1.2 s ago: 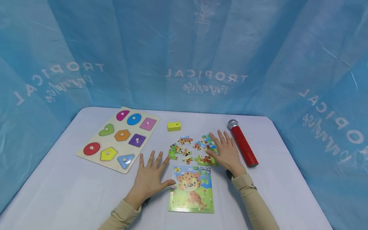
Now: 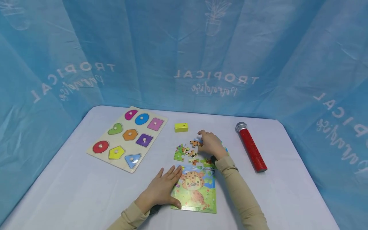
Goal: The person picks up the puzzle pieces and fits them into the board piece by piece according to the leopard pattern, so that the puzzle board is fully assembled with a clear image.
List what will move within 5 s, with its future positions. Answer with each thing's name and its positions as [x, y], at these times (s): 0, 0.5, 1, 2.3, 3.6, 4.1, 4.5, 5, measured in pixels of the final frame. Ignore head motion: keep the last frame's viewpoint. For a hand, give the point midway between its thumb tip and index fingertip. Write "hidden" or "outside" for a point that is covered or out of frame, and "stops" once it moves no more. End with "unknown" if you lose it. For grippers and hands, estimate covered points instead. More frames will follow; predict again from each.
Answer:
leopard forehead puzzle piece: [195, 143] [196, 169] [195, 173] stops
leopard face puzzle piece: [193, 157] [193, 157] [193, 157] [195, 156] [195, 184] stops
right hand: [194, 140] [194, 164] [192, 173] [194, 157] [195, 179] [193, 175] [185, 153] [182, 151]

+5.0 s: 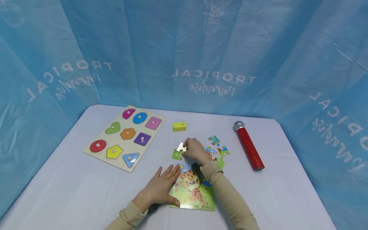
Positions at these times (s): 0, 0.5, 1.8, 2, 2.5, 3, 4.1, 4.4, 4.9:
green leopard cheek puzzle piece: [182, 148] [187, 174] [182, 184] stops
green grass corner puzzle piece: [177, 155] [177, 155] [177, 155] [177, 155] [177, 155] [177, 155] [178, 154] [181, 155] [186, 193]
right hand: [180, 150] [185, 166] [185, 180] [185, 181] [184, 181] [184, 182] [176, 154] [181, 153] [185, 184]

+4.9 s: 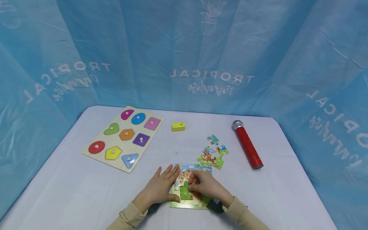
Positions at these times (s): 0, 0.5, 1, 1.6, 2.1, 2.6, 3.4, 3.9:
right hand: [185, 184] [181, 190] [181, 186] [181, 183] [181, 181] [180, 181] [180, 183] [181, 184]

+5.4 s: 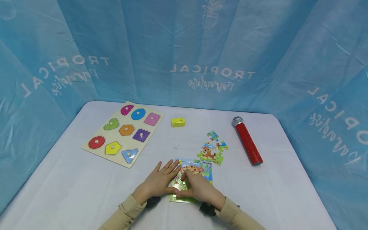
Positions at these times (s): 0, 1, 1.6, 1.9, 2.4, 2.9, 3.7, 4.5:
sky and leopard ear puzzle piece: [209, 147] [209, 147] [209, 147] [209, 147] [209, 147] [209, 147] [204, 146] [181, 167]
left hand: [176, 177] [177, 178] [175, 168] [175, 167] unknown
right hand: [176, 186] [178, 177] [178, 176] [176, 180] [176, 181] [181, 169] [200, 145] [178, 165]

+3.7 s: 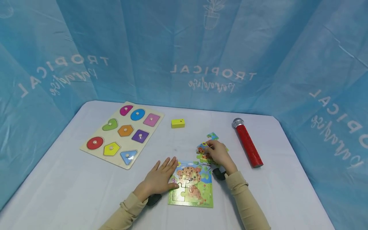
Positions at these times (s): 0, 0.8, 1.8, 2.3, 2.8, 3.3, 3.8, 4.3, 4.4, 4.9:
sky and leopard ear puzzle piece: [204, 148] [181, 169] stops
leopard paws puzzle piece: [204, 157] [204, 157] [204, 157] [205, 157] [202, 160] [191, 194] [190, 195] [188, 193] stops
right hand: [199, 147] [178, 166] [178, 169] [202, 154] [198, 160] [188, 190] [188, 188] [213, 161] [214, 161] [209, 162]

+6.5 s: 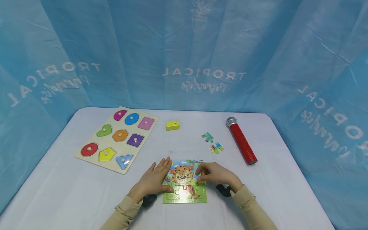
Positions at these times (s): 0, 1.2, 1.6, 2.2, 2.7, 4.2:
blue leafy corner puzzle piece: [208, 137] [210, 140] [210, 150] [197, 168] stops
blue and green edge puzzle piece: [217, 148] [217, 148] [217, 148] [217, 148] [217, 148] [223, 152]
right hand: [194, 175] [205, 140] [207, 145] [193, 163] [193, 164] [214, 153]

